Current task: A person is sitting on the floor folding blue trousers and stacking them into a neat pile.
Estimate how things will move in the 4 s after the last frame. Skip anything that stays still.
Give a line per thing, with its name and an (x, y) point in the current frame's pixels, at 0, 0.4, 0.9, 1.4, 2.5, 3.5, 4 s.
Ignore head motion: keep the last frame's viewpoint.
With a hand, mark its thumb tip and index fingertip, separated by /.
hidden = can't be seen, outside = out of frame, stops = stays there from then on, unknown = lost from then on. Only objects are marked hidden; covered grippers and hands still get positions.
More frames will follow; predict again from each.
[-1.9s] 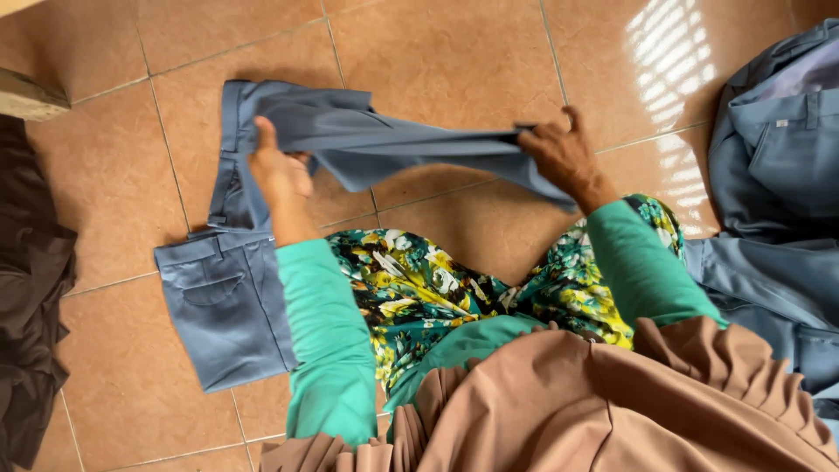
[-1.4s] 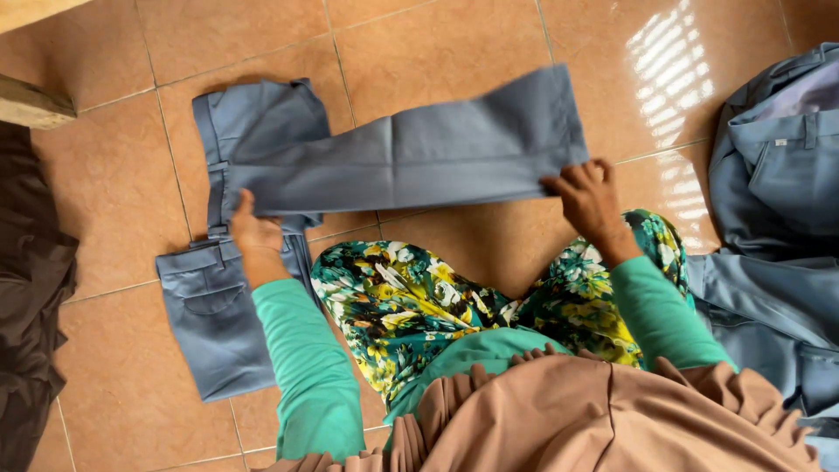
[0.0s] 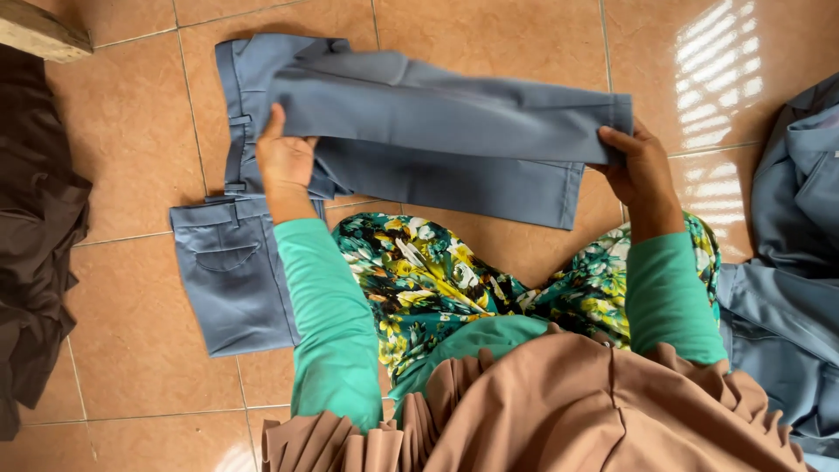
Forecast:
blue trousers: (400, 125) (399, 137) (394, 140) (398, 151) (431, 146) (528, 138) (510, 134)
left hand: (275, 106)/(288, 102) (312, 160)/(310, 164) (324, 164)/(311, 180) (421, 183)/(412, 165) (407, 157)/(414, 166) (516, 216)/(513, 185) (417, 161)/(431, 170)
right hand: (599, 132)/(605, 119) (561, 202)/(570, 188) (556, 185)/(590, 182) (558, 183)/(568, 169) (521, 160)/(537, 122) (687, 160)/(687, 142) (482, 191)/(480, 166)

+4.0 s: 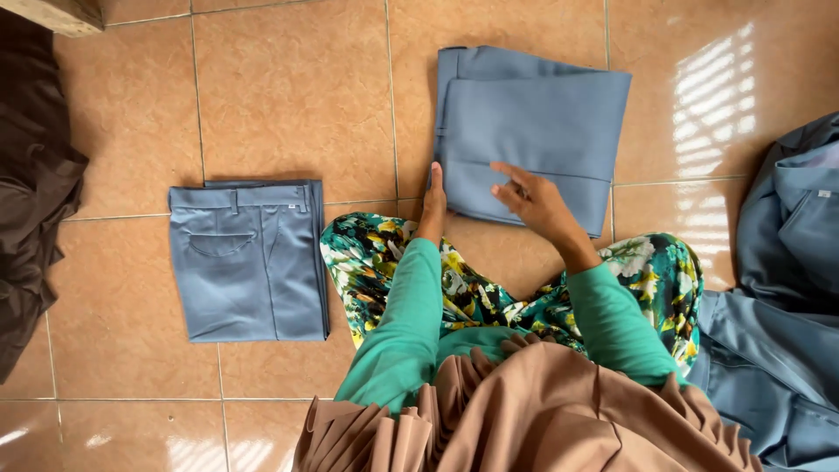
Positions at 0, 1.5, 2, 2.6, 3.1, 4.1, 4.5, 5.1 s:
blue trousers: (528, 138) (463, 154) (526, 133) (513, 170) (306, 226) (243, 288) (252, 286) (252, 278)
left hand: (437, 159)/(447, 170) (468, 159)/(447, 138) (501, 212)/(495, 235) (504, 205)/(483, 198) (285, 260)/(277, 253) (298, 350)/(283, 363) (304, 347)/(285, 368) (296, 244)/(254, 237)
right hand: (501, 189)/(500, 166) (519, 223)/(521, 234) (546, 221)/(559, 208) (606, 172)/(598, 180) (417, 119)/(416, 96) (316, 207)/(304, 183) (324, 211)/(313, 188) (329, 211)/(309, 184)

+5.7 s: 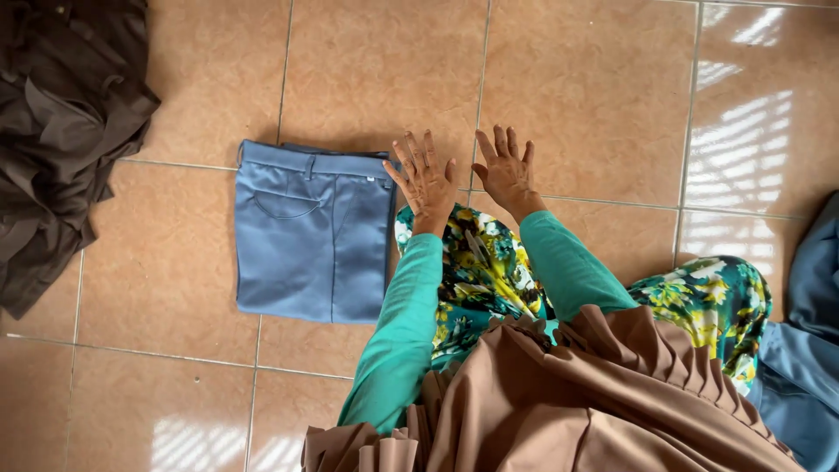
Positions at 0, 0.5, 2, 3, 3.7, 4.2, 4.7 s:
blue trousers: (802, 380) (802, 380) outside outside (755, 283) (727, 249) (719, 242)
left hand: (453, 156)/(426, 129) (538, 165)/(528, 128) outside/(818, 434) outside (627, 174)/(589, 165) (645, 101)/(650, 76) (623, 39)/(636, 14)
right hand: (473, 166)/(479, 132) (564, 173)/(588, 142) outside unknown

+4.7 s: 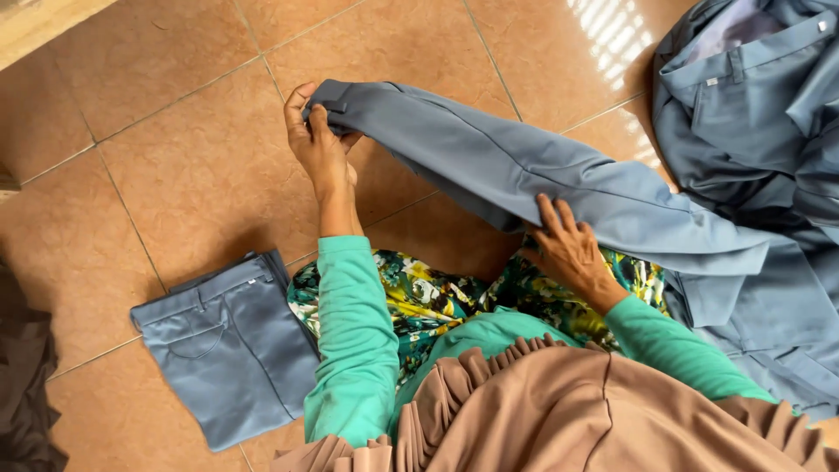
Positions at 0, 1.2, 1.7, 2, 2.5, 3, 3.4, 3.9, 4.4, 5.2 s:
blue trousers: (551, 184) (439, 157) (446, 163) (424, 166) (353, 167) (361, 199) (363, 195) (343, 204) (331, 218) (357, 199)
left hand: (318, 107)/(312, 86) (354, 214)/(359, 214) (405, 212)/(420, 217) (346, 205)/(350, 214) (226, 204)/(239, 195) (264, 247)/(240, 257) (398, 265)/(391, 230) (406, 219)/(409, 204) (248, 273)/(272, 252) (426, 203)/(431, 205)
right hand: (529, 246)/(533, 220) (467, 219)/(457, 212) (472, 229)/(469, 219) (491, 192)/(492, 185) (510, 127)/(499, 112) (501, 213)/(505, 187) (503, 199)/(531, 168) (422, 175)/(423, 145) (498, 197)/(500, 185) (517, 127)/(533, 123)

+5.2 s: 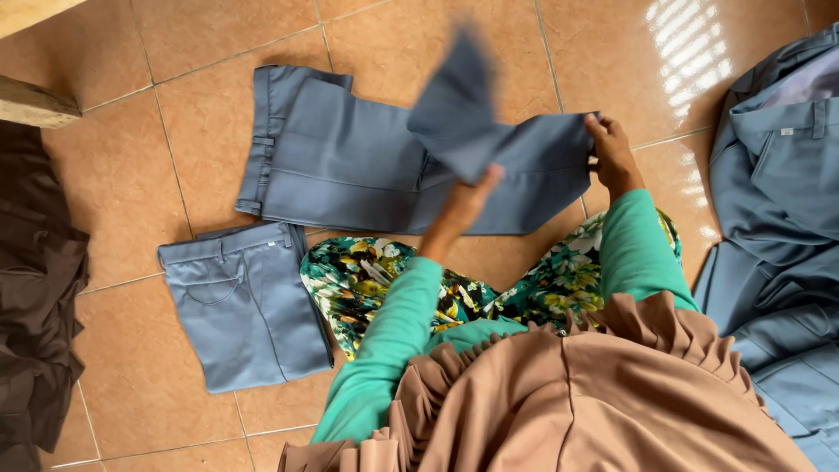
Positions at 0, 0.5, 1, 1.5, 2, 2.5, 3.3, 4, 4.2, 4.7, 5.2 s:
blue trousers: (413, 157) (440, 140) (431, 143) (460, 163) (387, 169) (380, 166) (426, 159) (419, 163) (418, 174) (375, 204) (445, 154)
left hand: (494, 170)/(491, 176) (453, 214)/(454, 218) (444, 205)/(435, 188) (571, 220)/(570, 203) (413, 195)/(403, 195) (402, 221)/(397, 201) (372, 204)/(381, 207) (396, 215)/(367, 211) (404, 224)/(382, 222) (380, 210)/(374, 199) (469, 227)/(478, 243)
right hand: (587, 116)/(601, 116) (622, 123)/(636, 113) (610, 148)/(656, 99) (674, 91)/(727, 4) (484, 181)/(486, 148) (545, 179)/(556, 172) (408, 230)/(402, 193) (461, 247)/(467, 201) (468, 250)/(470, 200) (482, 232)/(476, 222) (499, 227)/(512, 209)

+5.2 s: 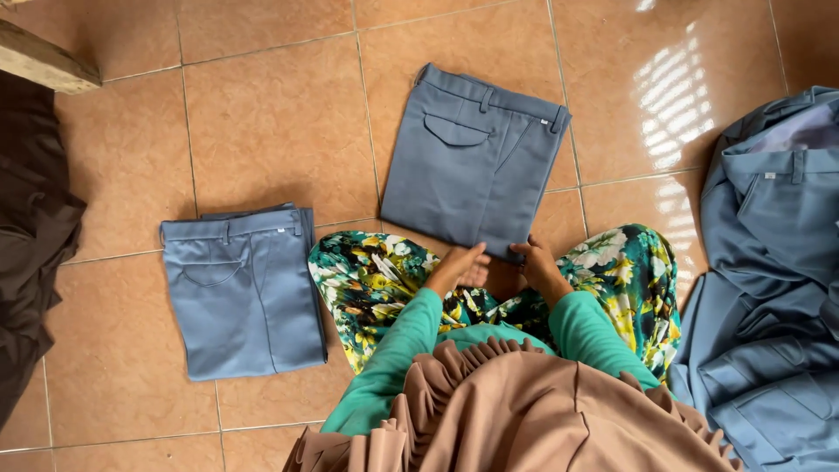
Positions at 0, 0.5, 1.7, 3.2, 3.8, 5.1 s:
blue trousers: (472, 164) (471, 183) (230, 310) stops
left hand: (481, 237)/(484, 255) (464, 230)/(443, 221) (271, 376)/(258, 382) (328, 211)/(298, 196) (445, 200)/(429, 178) (620, 102)/(617, 94)
right hand: (509, 242)/(521, 228) (523, 224)/(517, 226) (287, 240)/(292, 218) (350, 205)/(349, 172) (476, 197)/(492, 169) (669, 179)/(685, 145)

